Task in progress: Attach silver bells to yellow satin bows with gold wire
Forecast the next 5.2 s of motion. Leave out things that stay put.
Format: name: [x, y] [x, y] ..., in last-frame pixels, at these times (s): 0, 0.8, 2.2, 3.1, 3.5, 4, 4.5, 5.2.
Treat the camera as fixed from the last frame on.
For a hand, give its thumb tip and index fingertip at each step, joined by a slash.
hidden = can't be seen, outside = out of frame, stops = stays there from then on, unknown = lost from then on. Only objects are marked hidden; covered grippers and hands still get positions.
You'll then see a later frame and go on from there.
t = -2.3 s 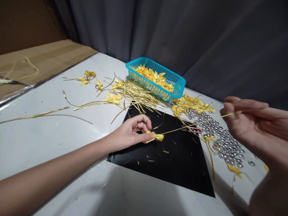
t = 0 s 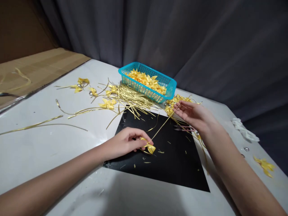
yellow satin bow: [148, 146] [160, 154] [155, 154] [163, 167] stops
long gold wire: [162, 127] [179, 136] [169, 138] [176, 144] [174, 140] stops
small pink-handled scissors: [184, 128] [184, 128] [186, 129] [176, 141] [184, 155] [167, 158] [166, 163] [166, 163]
left hand: [149, 143]/[152, 147] [165, 150]/[157, 150] [160, 148]/[159, 147] [167, 162]/[171, 158] [167, 165]/[170, 152] [166, 164]/[169, 150] [166, 164]/[170, 151] [166, 166]/[172, 153]
right hand: [179, 103]/[177, 104] [211, 122]/[210, 126] [193, 132]/[196, 146] [185, 132]/[181, 143] [193, 164]/[201, 172] [179, 167]/[184, 175] [178, 168]/[184, 176] [180, 170]/[183, 177]

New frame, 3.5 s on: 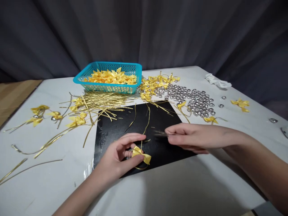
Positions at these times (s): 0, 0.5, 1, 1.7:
small pink-handled scissors: [165, 134] [151, 145] [150, 150] [150, 151]
right hand: [165, 142]/[180, 144] [152, 153]/[166, 155] [150, 155]/[166, 156] [152, 156]/[164, 158]

